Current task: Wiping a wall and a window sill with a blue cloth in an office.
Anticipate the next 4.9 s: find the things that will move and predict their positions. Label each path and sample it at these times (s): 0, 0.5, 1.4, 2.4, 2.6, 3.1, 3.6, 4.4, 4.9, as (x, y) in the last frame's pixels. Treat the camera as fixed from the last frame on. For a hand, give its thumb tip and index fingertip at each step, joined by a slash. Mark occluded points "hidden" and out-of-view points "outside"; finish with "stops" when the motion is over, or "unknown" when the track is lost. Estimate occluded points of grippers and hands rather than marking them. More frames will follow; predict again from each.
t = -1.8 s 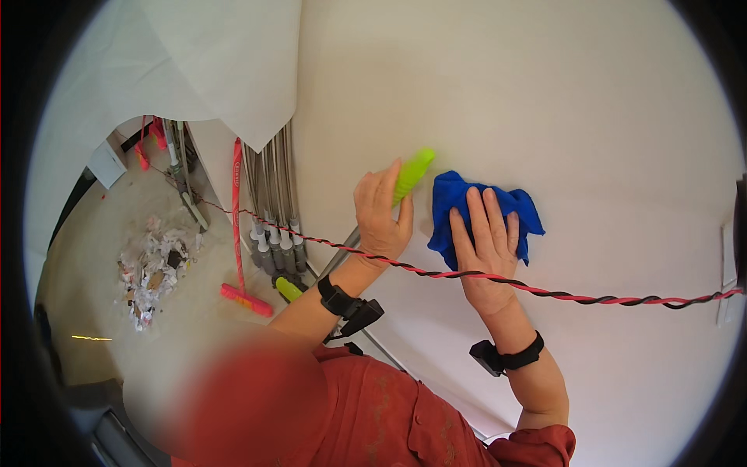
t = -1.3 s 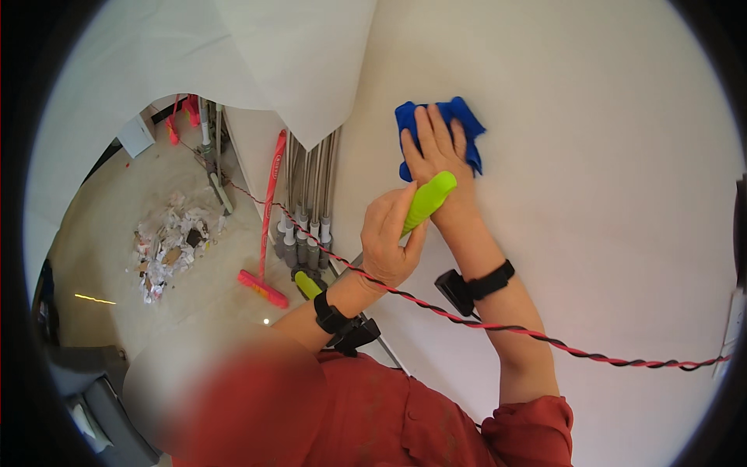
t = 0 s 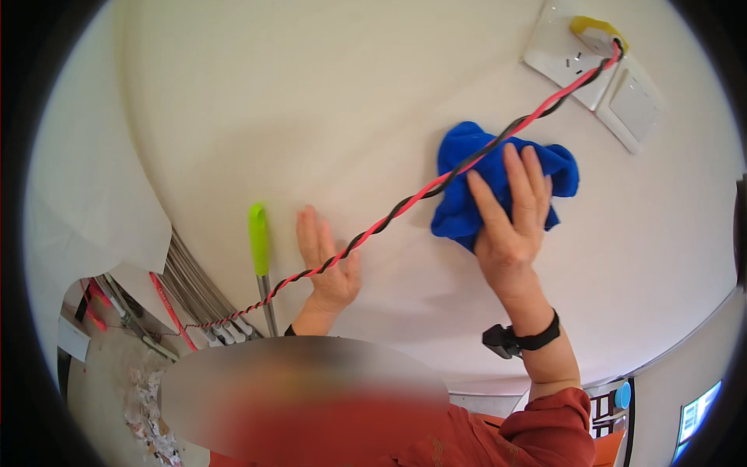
blue cloth: (500, 184) (447, 190) (569, 270) (483, 235) (483, 231) (499, 235) (601, 262) (538, 255) (594, 310)
left hand: (353, 249)/(322, 216) (426, 261)/(411, 209) (418, 255)/(411, 207) (416, 312)/(425, 218) (414, 300)/(423, 215) (450, 301)/(469, 248) (460, 294)/(478, 246) (497, 302)/(521, 265) (496, 289)/(524, 255)
right hand: (469, 203)/(471, 174) (421, 218)/(421, 193) (561, 282)/(586, 264) (436, 260)/(465, 230) (437, 261)/(459, 230) (469, 248)/(482, 226) (586, 272)/(612, 259) (518, 262)/(535, 245) (590, 315)/(603, 311)

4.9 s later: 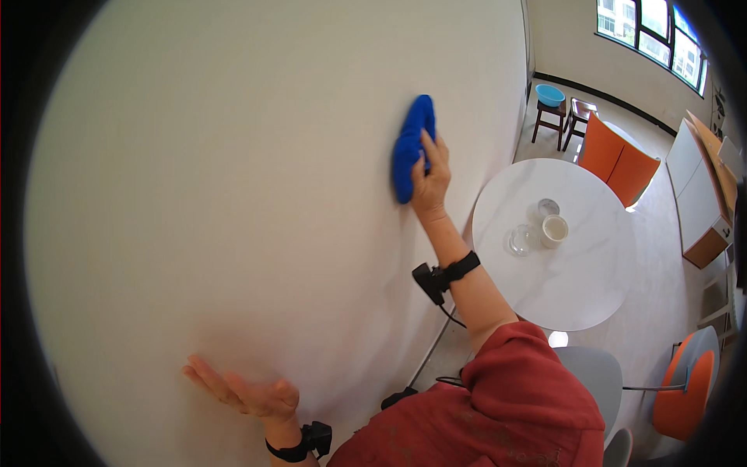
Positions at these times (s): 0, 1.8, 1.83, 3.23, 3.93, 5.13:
blue cloth: (412, 146) (353, 289) (362, 284) (413, 276) (449, 254) (459, 272)
left hand: (274, 382)/(222, 367) (274, 347)/(241, 317) (276, 346)/(243, 317) (400, 304)/(400, 277) (399, 317)/(388, 298) (392, 343)/(381, 316)
right hand: (415, 155)/(420, 132) (342, 319)/(355, 282) (347, 313)/(363, 276) (402, 281)/(419, 270) (455, 244)/(458, 245) (462, 272)/(469, 272)

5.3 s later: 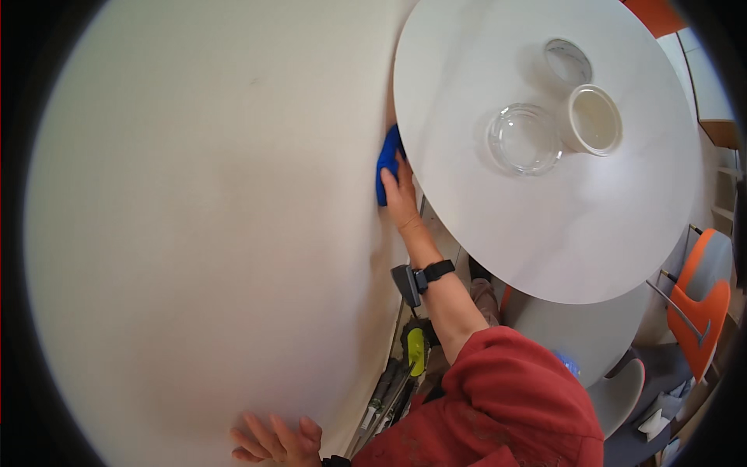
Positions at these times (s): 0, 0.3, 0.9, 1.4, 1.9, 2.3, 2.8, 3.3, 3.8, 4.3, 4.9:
blue cloth: (388, 161) (381, 157) (366, 251) (432, 328) (426, 396) (462, 435) (476, 456) (479, 445) (521, 449) outside outside
left hand: (299, 419)/(263, 410) (300, 393)/(270, 382) (301, 354)/(271, 338) (332, 352)/(300, 347) (408, 386)/(415, 350) (456, 428)/(461, 389) (453, 463)/(455, 443) (482, 433)/(486, 414) (515, 451)/(525, 437) outside outside/(552, 466)
right hand: (383, 168)/(396, 147) (369, 183)/(382, 148) (368, 276)/(362, 253) (470, 317)/(428, 302) (435, 427)/(435, 394) (475, 462)/(469, 439) (521, 456)/(517, 444) (498, 463)/(499, 448) (533, 456)/(540, 443) (562, 465)/(568, 458) outside

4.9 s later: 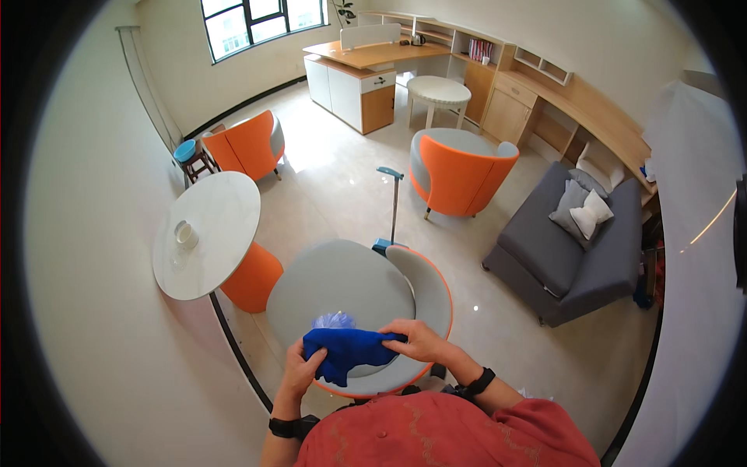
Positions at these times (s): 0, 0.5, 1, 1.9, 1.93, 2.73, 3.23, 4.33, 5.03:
blue cloth: (348, 351) (455, 308) (469, 257) (465, 209) (465, 206) (442, 163) (436, 152) (460, 124) (407, 107)
left hand: (325, 349)/(326, 340) (441, 314)/(438, 305) (446, 271)/(444, 258) (458, 198)/(452, 196) (458, 196)/(452, 194) (438, 155)/(437, 156) (433, 144)/(432, 147) (461, 117)/(459, 121) (410, 102)/(410, 105)
right hand: (385, 344)/(379, 333) (480, 292)/(472, 285) (489, 230)/(485, 228) (479, 187)/(468, 184) (479, 184)/(470, 182) (465, 189)/(465, 177) (464, 195)/(465, 189) (515, 209)/(508, 206) (452, 145)/(451, 145)

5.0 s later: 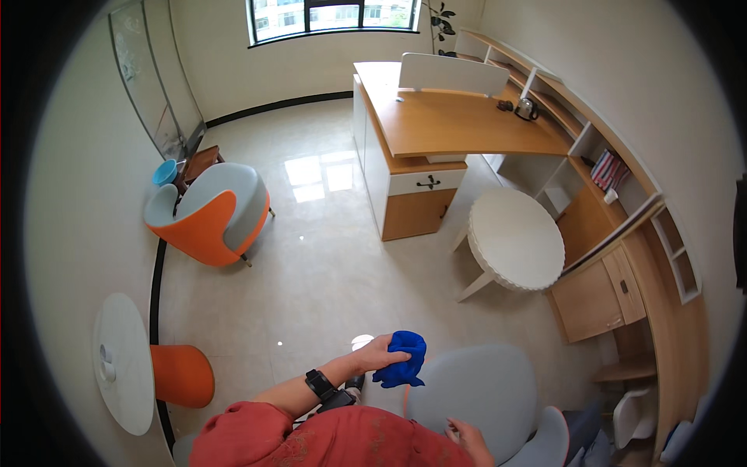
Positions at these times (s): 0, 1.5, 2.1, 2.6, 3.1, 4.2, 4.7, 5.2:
blue cloth: (403, 358) (336, 185) (300, 147) (297, 105) (286, 91) (282, 65) (280, 57) (275, 56)
left hand: (410, 357)/(416, 345) (332, 187)/(335, 182) (290, 144)/(296, 146) (289, 103)/(292, 106) (280, 89)/(283, 92) (277, 63)/(277, 66) (276, 57)/(277, 59) (272, 56)/(272, 59)
right hand: (445, 431)/(449, 419) (347, 176)/(343, 177) (309, 136)/(310, 141) (305, 98)/(304, 103) (295, 84)/(295, 89) (290, 61)/(288, 63) (287, 52)/(286, 53) (280, 50)/(279, 53)

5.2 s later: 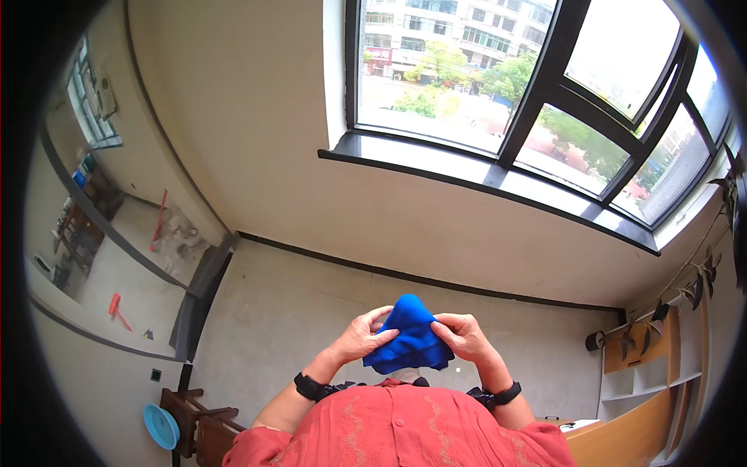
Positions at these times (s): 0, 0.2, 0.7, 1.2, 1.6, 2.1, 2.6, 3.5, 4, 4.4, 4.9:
blue cloth: (409, 335) (396, 301) (406, 202) (407, 160) (409, 169) (402, 169) (400, 167) (426, 169) (402, 160) (423, 177) (386, 164)
left hand: (397, 330)/(397, 313) (384, 295)/(384, 285) (385, 193)/(386, 194) (396, 160)/(393, 139) (405, 182)/(411, 164) (396, 167)/(400, 155) (384, 153)/(386, 148) (388, 153)/(390, 149) (390, 154)/(390, 147) (366, 154)/(364, 145) (355, 149)/(348, 136)
right hand: (432, 324)/(426, 321) (417, 285)/(412, 285) (427, 185)/(424, 183) (417, 166)/(425, 146) (408, 177)/(415, 159) (402, 169)/(404, 151) (399, 174)/(397, 164) (427, 176)/(433, 167) (395, 167)/(399, 156) (427, 186)/(425, 173) (390, 170)/(388, 158)

